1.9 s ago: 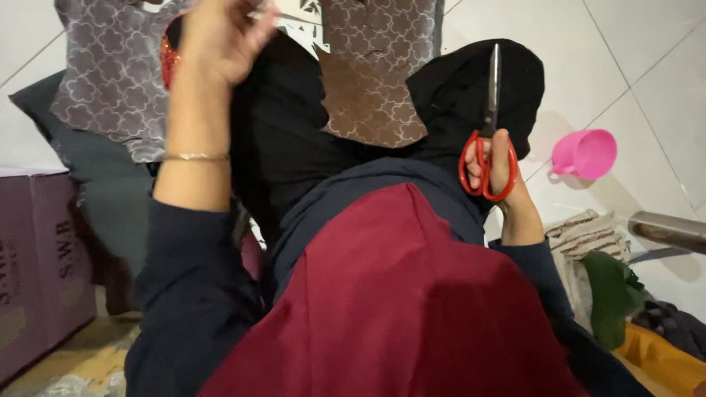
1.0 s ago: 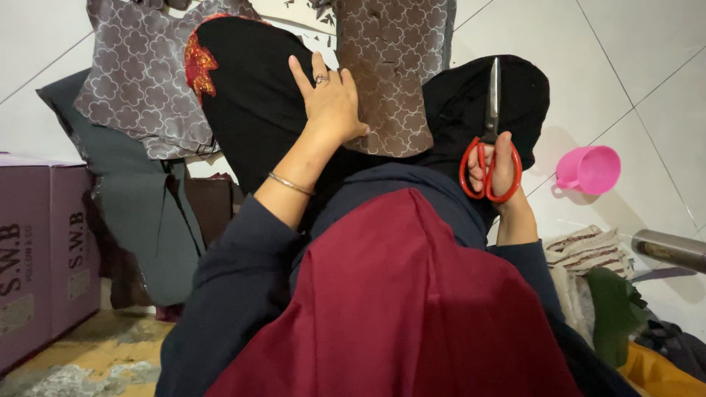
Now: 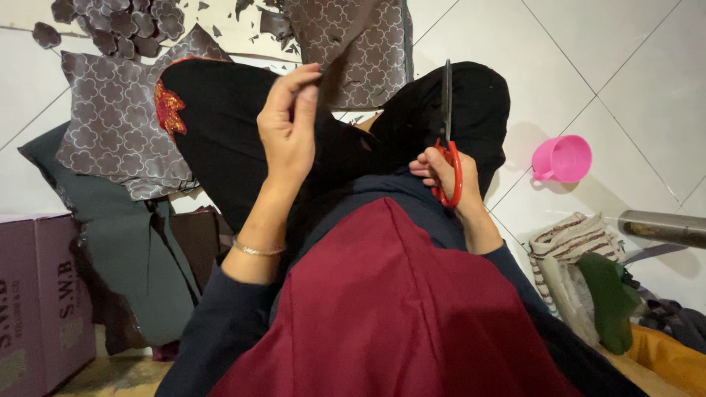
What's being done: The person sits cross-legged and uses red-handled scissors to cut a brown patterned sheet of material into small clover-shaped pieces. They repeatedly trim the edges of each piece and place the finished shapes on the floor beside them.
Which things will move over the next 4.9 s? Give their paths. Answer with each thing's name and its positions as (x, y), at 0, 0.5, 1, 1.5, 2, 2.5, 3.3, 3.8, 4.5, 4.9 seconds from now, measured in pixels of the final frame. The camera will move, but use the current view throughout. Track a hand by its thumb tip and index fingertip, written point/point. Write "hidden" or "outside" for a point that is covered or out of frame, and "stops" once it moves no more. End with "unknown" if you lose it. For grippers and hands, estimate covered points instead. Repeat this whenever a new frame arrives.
red-handled scissors: (447, 141) (482, 124) (516, 139) (447, 167) (432, 187) (445, 183) (428, 192) stops
brown flower-patterned sheet: (347, 53) (385, 91) (408, 106) (272, 78) (304, 82) (333, 76) (310, 84) (313, 82) (318, 83) (327, 84)
left hand: (312, 92)/(315, 81) (284, 114)/(329, 72) (382, 168)/(399, 143) (361, 116)/(373, 112) (385, 142)/(398, 139) (358, 132)/(388, 124) (381, 142)/(390, 147) (387, 140)/(393, 151) (390, 142)/(400, 152) (396, 144)/(400, 169)
right hand: (432, 147)/(423, 157) (438, 153)/(435, 136) (441, 158)/(455, 117) (450, 205)/(427, 179) (434, 222)/(415, 199) (452, 222)/(416, 198) (438, 233)/(417, 212) (437, 232)/(416, 211) (440, 228)/(430, 215) (443, 227)/(428, 215)

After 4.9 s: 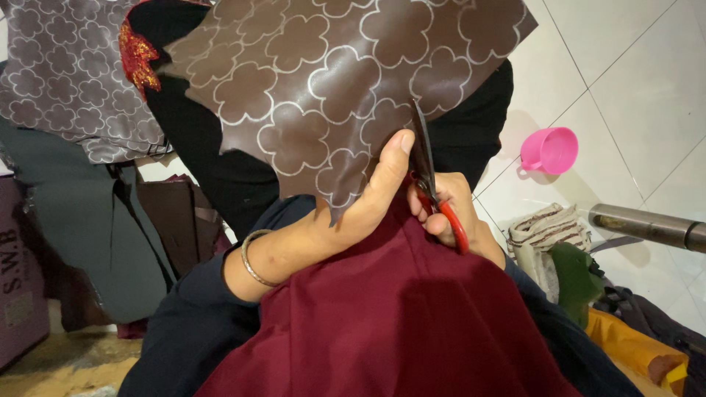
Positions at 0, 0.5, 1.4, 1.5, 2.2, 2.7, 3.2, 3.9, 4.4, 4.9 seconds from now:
red-handled scissors: (430, 185) (430, 186) (436, 183) (438, 183) (434, 182) (438, 193) (481, 216) (450, 200) (445, 203) (439, 203)
brown flower-patterned sheet: (347, 75) (348, 75) (369, 81) (363, 80) (399, 74) (387, 72) (372, 60) (399, 73) (398, 76) (394, 78)
left hand: (406, 142)/(407, 167) (408, 147)/(409, 168) (419, 156)/(424, 171) (419, 157)/(424, 171) (398, 138)/(417, 130) (387, 126)/(398, 124) (385, 96)/(385, 94) (385, 118)/(392, 108) (404, 133)/(402, 135) (410, 137)/(412, 144)
right hand: (443, 230)/(423, 212) (445, 232)/(420, 211) (450, 225)/(428, 213) (450, 225)/(429, 213) (444, 226)/(416, 206) (444, 231)/(419, 210) (507, 253)/(447, 238) (467, 227)/(436, 226) (454, 240)/(435, 225) (447, 242)/(431, 226)

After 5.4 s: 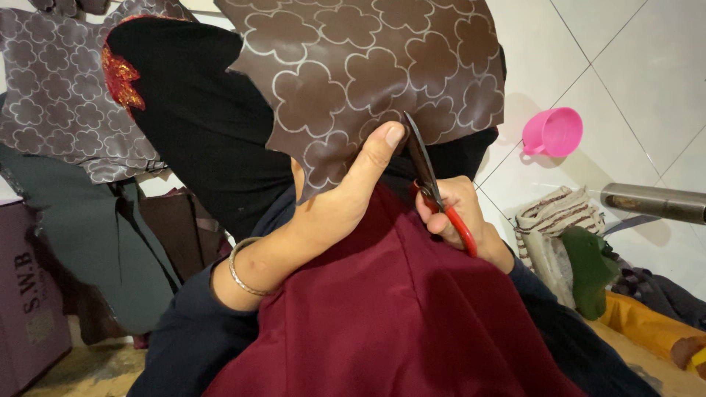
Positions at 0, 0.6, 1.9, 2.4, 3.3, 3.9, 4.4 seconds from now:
red-handled scissors: (434, 192) (436, 189) (431, 192) (435, 195) (435, 195) (447, 191) (495, 159)
brown flower-patterned sheet: (370, 75) (380, 78) (393, 86) (399, 88) (404, 91) (376, 72) (411, 112)
left hand: (392, 131)/(394, 127) (398, 134)/(399, 129) (394, 143)/(395, 146) (390, 140)/(395, 145) (390, 138)/(395, 142) (366, 111)/(370, 107) (384, 152)/(389, 133)
right hand: (439, 230)/(432, 218) (441, 227)/(439, 218) (446, 233)/(431, 218) (456, 235)/(435, 230) (452, 237)/(434, 227) (467, 232)/(425, 210) (458, 190)/(463, 184)

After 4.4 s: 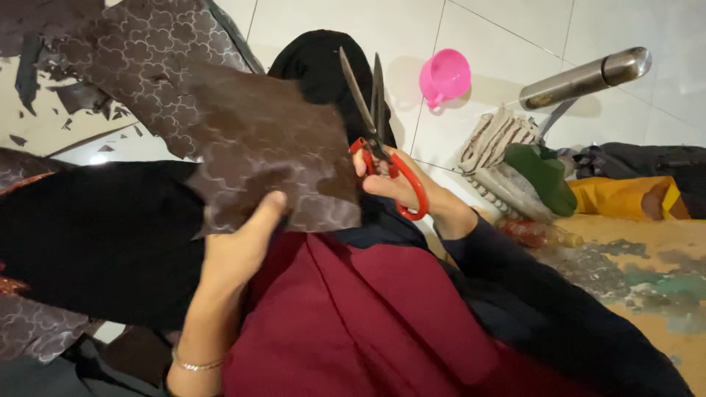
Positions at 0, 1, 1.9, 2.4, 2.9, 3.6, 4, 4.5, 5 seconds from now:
red-handled scissors: (377, 143) (388, 135) (367, 186) (352, 200) (335, 204) (345, 197) (359, 205) (353, 199) (349, 200)
brown flower-patterned sheet: (276, 149) (295, 160) (269, 148) (263, 155) (238, 152) (231, 158) (216, 156) stops
left hand: (272, 195)/(268, 176) (292, 195)/(287, 183) (276, 186)/(268, 173) (277, 186)/(271, 173) (258, 180)/(251, 166) (244, 185)/(244, 175) (230, 184)/(236, 168) stops
right hand: (362, 188)/(367, 177) (356, 171)/(373, 166) (361, 215)/(355, 202) (348, 229)/(344, 216) (340, 237)/(343, 219) (356, 226)/(361, 224) (374, 229)/(376, 230) (363, 223)/(368, 224) (354, 225)/(362, 224)

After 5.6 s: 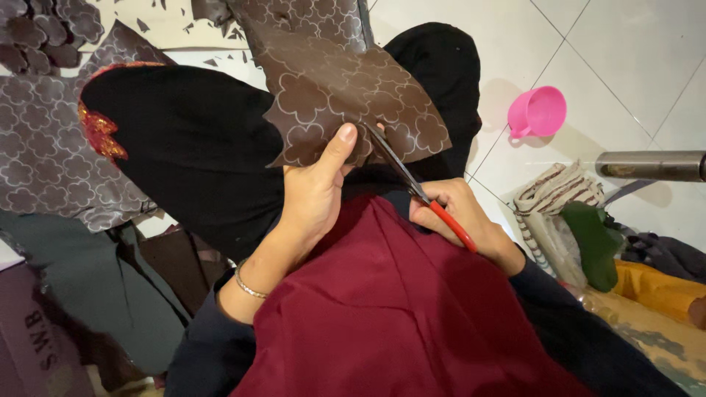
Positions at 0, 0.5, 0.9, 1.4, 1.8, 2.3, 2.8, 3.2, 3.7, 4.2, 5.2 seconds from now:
red-handled scissors: (419, 193) (408, 198) (395, 197) (402, 198) (407, 202) (422, 203) (428, 199) (426, 199) (427, 200) (443, 220) (435, 202)
brown flower-patterned sheet: (347, 99) (339, 104) (324, 103) (328, 100) (332, 98) (359, 105) (353, 108) (349, 110) (346, 111) (319, 118) (319, 120)
left hand: (348, 132)/(353, 114) (336, 138)/(328, 118) (330, 142)/(312, 111) (350, 148)/(330, 118) (347, 151)/(330, 121) (361, 151)/(351, 136) (362, 153)/(360, 143) (366, 162)/(363, 151) (358, 162)/(354, 149) (315, 139)/(317, 133) (322, 142)/(322, 149)
right hand: (413, 214)/(422, 217) (398, 219)/(409, 218) (386, 229)/(405, 224) (397, 230)/(417, 219) (400, 235)/(419, 218) (420, 231)/(424, 227) (435, 232)/(430, 227) (436, 238)/(439, 227) (436, 234)/(440, 225) (461, 238)/(452, 234) (454, 229)/(447, 226)

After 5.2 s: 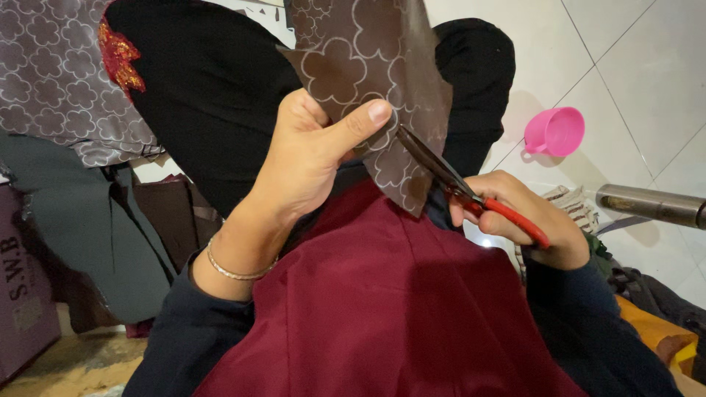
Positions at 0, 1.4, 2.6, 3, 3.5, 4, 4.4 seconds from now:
red-handled scissors: (466, 196) (454, 193) (444, 190) (444, 193) (446, 191) (459, 191) (460, 190)
left hand: (379, 112)/(376, 119) (394, 132)/(390, 124) (396, 128)/(397, 120) (396, 132)/(399, 116) (397, 130)/(400, 121) (384, 114)/(395, 117) (392, 117)/(403, 122)
right hand: (488, 224)/(467, 223) (469, 223)/(452, 222) (458, 223)/(455, 219) (461, 225)/(451, 222) (455, 223)/(458, 216) (474, 218)/(468, 221) (477, 215)/(463, 223)

